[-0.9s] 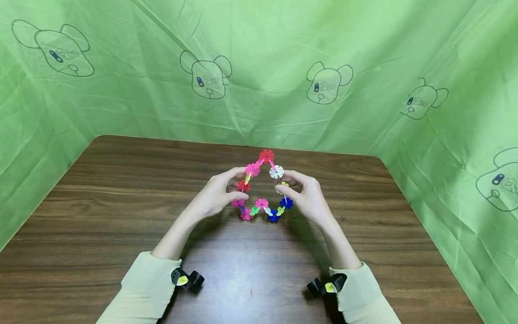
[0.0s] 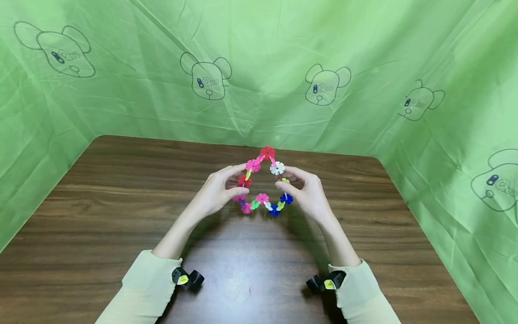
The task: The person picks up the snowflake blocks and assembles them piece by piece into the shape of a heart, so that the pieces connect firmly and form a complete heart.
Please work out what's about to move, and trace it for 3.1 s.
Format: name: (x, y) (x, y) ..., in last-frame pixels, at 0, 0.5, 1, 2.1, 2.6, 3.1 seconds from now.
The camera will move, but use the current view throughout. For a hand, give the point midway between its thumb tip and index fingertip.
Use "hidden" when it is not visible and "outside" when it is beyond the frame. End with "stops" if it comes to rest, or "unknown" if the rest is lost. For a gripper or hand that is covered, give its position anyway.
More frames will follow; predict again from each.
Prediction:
multicolored snowflake block heart: (264, 184) (260, 174) (263, 176) (260, 178) (259, 183) (256, 194)
left hand: (247, 178) (243, 174) (235, 163) (236, 163) (236, 167) (235, 178)
right hand: (276, 177) (275, 173) (279, 175) (285, 170) (285, 173) (278, 181)

